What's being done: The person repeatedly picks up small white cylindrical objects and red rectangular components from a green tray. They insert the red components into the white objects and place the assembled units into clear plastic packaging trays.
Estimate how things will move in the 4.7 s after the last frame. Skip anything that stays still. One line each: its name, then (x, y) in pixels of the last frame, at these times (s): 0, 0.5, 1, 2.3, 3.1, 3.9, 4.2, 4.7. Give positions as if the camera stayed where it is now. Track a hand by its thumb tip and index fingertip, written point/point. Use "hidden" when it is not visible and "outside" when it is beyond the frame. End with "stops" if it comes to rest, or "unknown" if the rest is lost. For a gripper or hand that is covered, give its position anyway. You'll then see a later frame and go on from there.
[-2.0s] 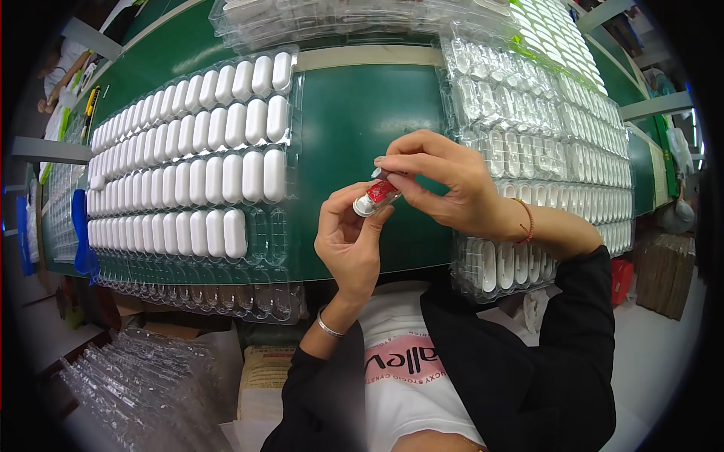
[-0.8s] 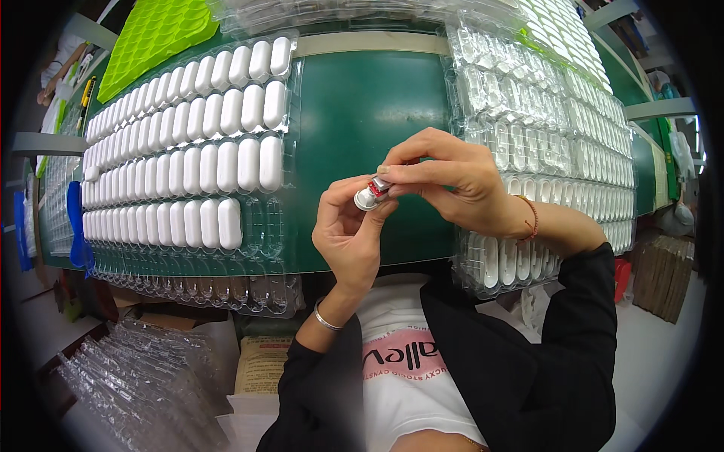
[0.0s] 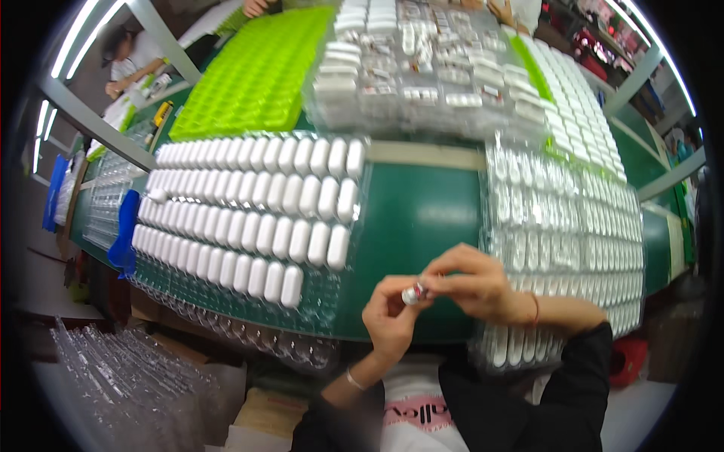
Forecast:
white insert with red circuit board and battery: (415, 294) (414, 284) (413, 285) (375, 26) hidden hidden hidden hidden
white insert with red circuit board and battery: hidden hidden hidden hidden (421, 31) (420, 276) (411, 276) (416, 292)
left hand: (427, 295)/(416, 283) (422, 286)/(423, 266) (417, 288)/(412, 261) (452, 303)/(458, 285) (454, 300)/(462, 289) (408, 290)/(399, 267) (409, 283)/(398, 263) (421, 300)/(403, 283)
right hand: (440, 287)/(428, 283) (443, 293)/(426, 278) (435, 290)/(422, 277) (371, 25)/(363, 19) (416, 40)/(420, 37) (436, 279)/(434, 265) (433, 277)/(421, 268) (432, 295)/(420, 285)

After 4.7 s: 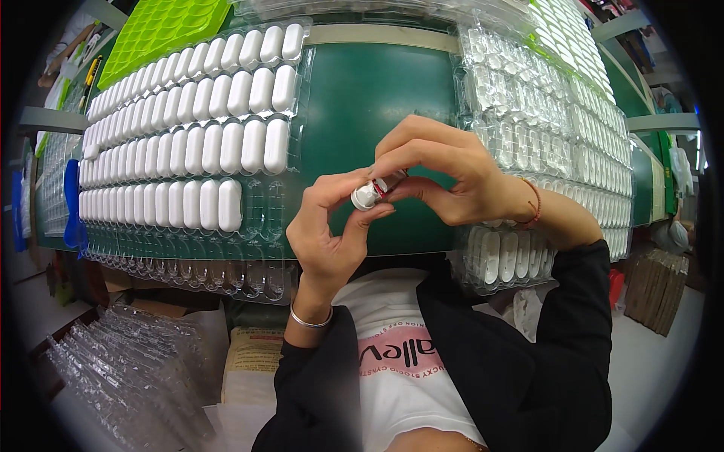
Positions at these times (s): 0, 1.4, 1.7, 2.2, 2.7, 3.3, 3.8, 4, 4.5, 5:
white insert with red circuit board and battery: (376, 190) (373, 173) outside hidden hidden hidden hidden hidden hidden hidden
white insert with red circuit board and battery: hidden hidden hidden hidden outside (369, 153) (360, 168) (365, 173) (366, 171) (371, 162)
left hand: (384, 201)/(358, 180) (374, 193)/(341, 160) (377, 182)/(378, 170) (385, 184)/(389, 178) (378, 185)/(382, 179) (352, 183)/(328, 155) (352, 191)/(338, 172) (357, 190)/(348, 178) (353, 184)/(349, 176) (331, 188)/(322, 154)
right hand: (398, 193)/(379, 178) (392, 176)/(385, 160) outside outside outside (375, 169)/(350, 138) (375, 181)/(342, 160) (377, 185)/(345, 168) (377, 182)/(346, 164) (372, 153)/(330, 142)

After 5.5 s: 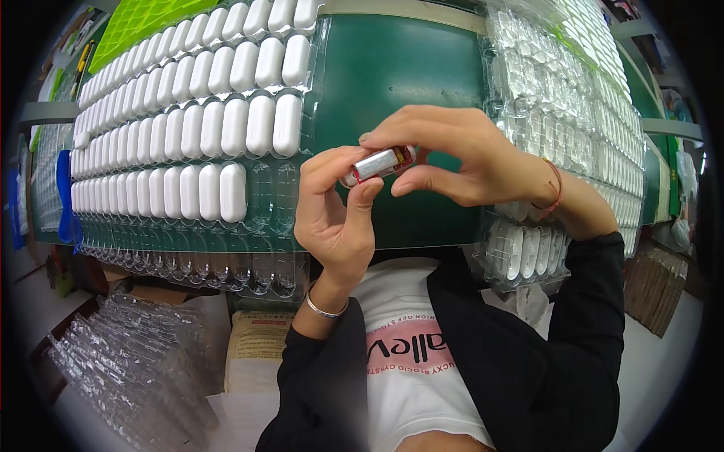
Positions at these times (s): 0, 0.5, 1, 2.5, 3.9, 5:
white insert with red circuit board and battery: hidden hidden hidden outside (380, 158) (384, 163)
left hand: (379, 178)/(354, 153) (389, 182)/(365, 160) (375, 177)/(354, 153) (411, 177)/(418, 166) (384, 172)/(365, 143) (394, 179)/(365, 160)
right hand: (399, 183)/(376, 144) (404, 176)/(395, 144) (399, 175)/(387, 148) outside (412, 169)/(394, 140) (402, 167)/(416, 142)

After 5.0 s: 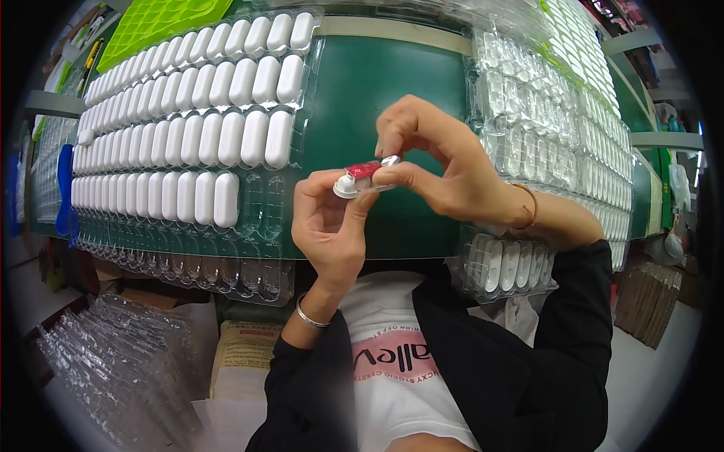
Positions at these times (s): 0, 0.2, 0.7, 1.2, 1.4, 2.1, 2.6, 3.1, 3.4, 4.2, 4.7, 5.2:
white insert with red circuit board and battery: (364, 177) (362, 174) (359, 181) (355, 183) (353, 187) (350, 188) outside hidden hidden hidden hidden hidden
white insert with red circuit board and battery: outside outside outside outside outside outside outside outside outside (375, 169) (376, 186) (378, 190)
left hand: (375, 192)/(348, 174) (373, 189)/(346, 169) (373, 195)/(347, 173) (370, 196)/(344, 175) (374, 200)/(342, 174) (358, 187)/(347, 161) (374, 184)/(366, 150) (383, 190)/(394, 176) (387, 190)/(401, 181) (347, 168)/(354, 135) (384, 197)/(360, 172) (386, 201)/(364, 178)
right hand: (380, 181)/(393, 157) (385, 165)/(380, 140) (383, 171)/(365, 159) (386, 178)/(369, 166) (385, 183)/(369, 169) (381, 193)/(372, 173) outside outside outside (409, 158)/(376, 166) (394, 194)/(384, 170) (392, 203)/(382, 179)

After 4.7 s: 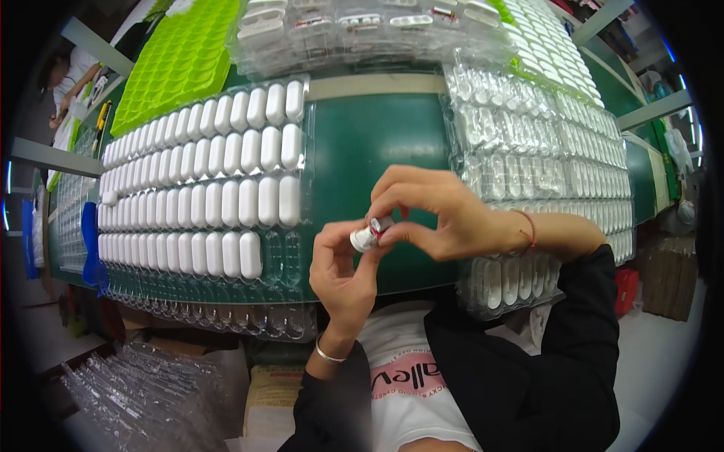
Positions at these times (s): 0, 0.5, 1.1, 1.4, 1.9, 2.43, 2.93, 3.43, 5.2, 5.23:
white insert with red circuit board and battery: (371, 233) (373, 237) (375, 228) (378, 240) (362, 226) (355, 236) (355, 239) (357, 239) (323, 117) (313, 75)
left hand: (382, 240)/(359, 222) (385, 243)/(363, 226) (391, 235)/(369, 221) (394, 243)/(372, 230) (390, 229)/(358, 222) (384, 238)/(356, 225) (386, 239)/(359, 227) (385, 240)/(358, 228) (361, 223)/(345, 193) (362, 223)/(346, 192)
right hand: (388, 237)/(376, 219) (387, 245)/(375, 227) (390, 236)/(377, 216) (394, 239)/(386, 225) (381, 224)/(388, 207) (389, 228)/(369, 216) (386, 227)/(366, 219) (394, 227)/(369, 222) (356, 123)/(350, 119) (344, 76)/(343, 85)

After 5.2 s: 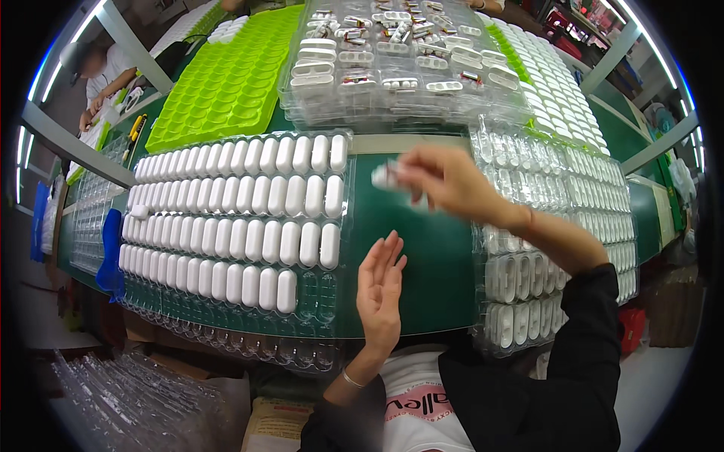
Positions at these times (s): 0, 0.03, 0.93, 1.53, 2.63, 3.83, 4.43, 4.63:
white insert with red circuit board and battery: (390, 177) (387, 141) hidden hidden hidden hidden hidden hidden
white insert with red circuit board and battery: (358, 79) (358, 79) (358, 79) (360, 78) (413, 262) (404, 264) (407, 268) (417, 269)
left hand: (398, 269)/(385, 240) (399, 268)/(387, 240) (413, 274)/(421, 267) (416, 277)/(426, 274) (413, 283)/(391, 251) (393, 274)/(379, 254) (400, 276)/(387, 261) (395, 282)/(392, 268)
right hand: (404, 180)/(398, 175) (397, 137)/(393, 143) (366, 54)/(362, 49) (368, 82)/(359, 76) (419, 269)/(398, 248) (416, 261)/(399, 248) (419, 262)/(401, 258) (424, 257)/(403, 256)

